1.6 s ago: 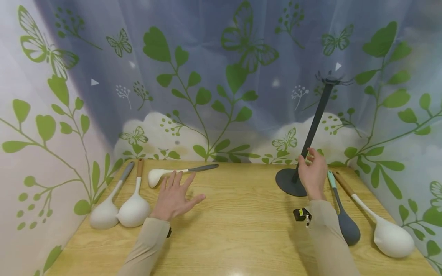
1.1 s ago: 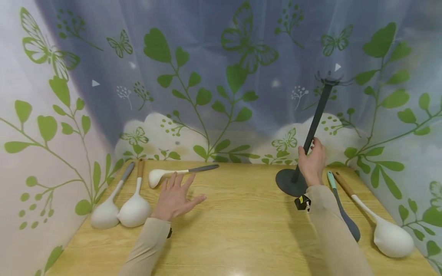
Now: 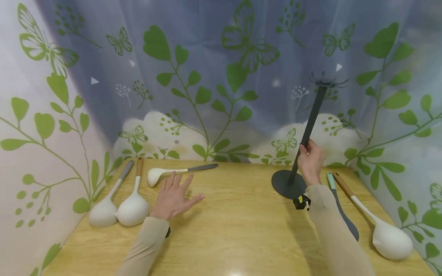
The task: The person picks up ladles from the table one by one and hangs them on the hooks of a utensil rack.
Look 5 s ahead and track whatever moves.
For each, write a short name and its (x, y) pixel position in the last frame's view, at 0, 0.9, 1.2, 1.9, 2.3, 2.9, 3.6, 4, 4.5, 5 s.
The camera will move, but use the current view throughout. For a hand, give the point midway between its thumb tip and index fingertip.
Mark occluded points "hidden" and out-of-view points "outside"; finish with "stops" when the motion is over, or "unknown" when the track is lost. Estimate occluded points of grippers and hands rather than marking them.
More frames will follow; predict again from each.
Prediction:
black utensil rack: (307, 136) (285, 140) (275, 142) (250, 145) (247, 146) stops
right hand: (296, 143) (277, 147) (268, 149) (245, 151) (241, 153) (240, 155) (240, 155) (242, 153) (246, 151) (252, 142)

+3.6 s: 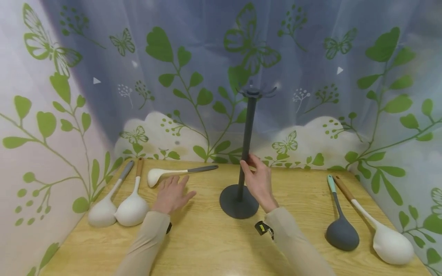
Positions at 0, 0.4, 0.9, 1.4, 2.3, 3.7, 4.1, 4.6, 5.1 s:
small white ladle with dark gray handle: (182, 171) (182, 171) (182, 171) (182, 171) (183, 171) (184, 176) (185, 175) (188, 162) (194, 149)
left hand: (194, 181) (191, 175) (187, 170) (186, 170) (184, 172) (187, 174) (187, 173) (190, 162) (195, 149)
right hand: (240, 156) (243, 155) (246, 153) (253, 144) (271, 112) (255, 94) stops

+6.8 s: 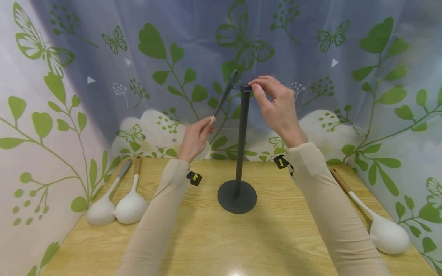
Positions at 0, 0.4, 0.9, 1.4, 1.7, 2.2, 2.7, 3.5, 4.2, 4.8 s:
small white ladle with dark gray handle: (212, 120) (215, 120) (211, 118) (218, 126) (224, 128) (231, 128) (234, 128) stops
left hand: (214, 122) (217, 122) (212, 121) (217, 127) (224, 132) (230, 137) (233, 138) (223, 145) (201, 157) (180, 163)

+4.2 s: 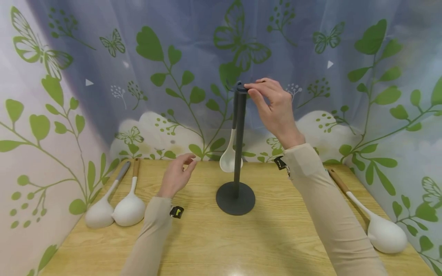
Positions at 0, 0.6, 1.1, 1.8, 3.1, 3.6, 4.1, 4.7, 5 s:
white ladle with wooden handle: (132, 192) (132, 192) (132, 192) (132, 192) (134, 191) (132, 185) (130, 177) (131, 164) (137, 160)
left hand: (199, 158) (178, 164) (163, 172) (149, 179) (143, 186) (141, 183) (137, 179) (136, 165) (141, 162)

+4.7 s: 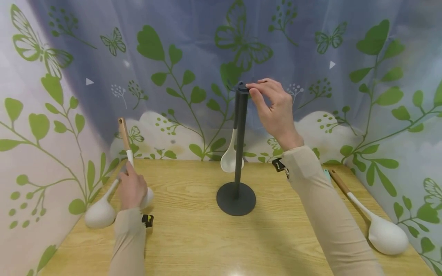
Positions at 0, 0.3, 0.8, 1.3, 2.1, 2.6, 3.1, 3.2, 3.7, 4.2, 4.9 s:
white ladle with wooden handle: (132, 164) (138, 160) (143, 155) (151, 148) (174, 144) (180, 141) (191, 140) (193, 139) (199, 136) (206, 132) (213, 132)
left hand: (137, 165) (142, 163) (148, 158) (155, 153) (177, 151) (182, 148) (192, 147) (194, 146) (200, 144) (206, 140) (211, 140)

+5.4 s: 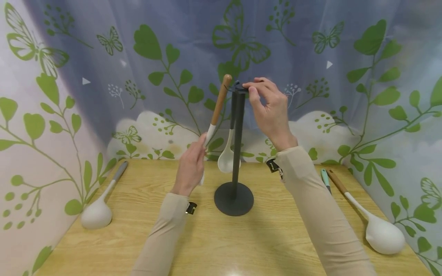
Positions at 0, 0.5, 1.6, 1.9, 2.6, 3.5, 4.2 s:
white ladle with wooden handle: (209, 133) (209, 134) (218, 134) (219, 134) stops
left hand: (207, 140) (206, 141) (215, 145) (215, 145) (216, 145) (213, 145) (198, 153)

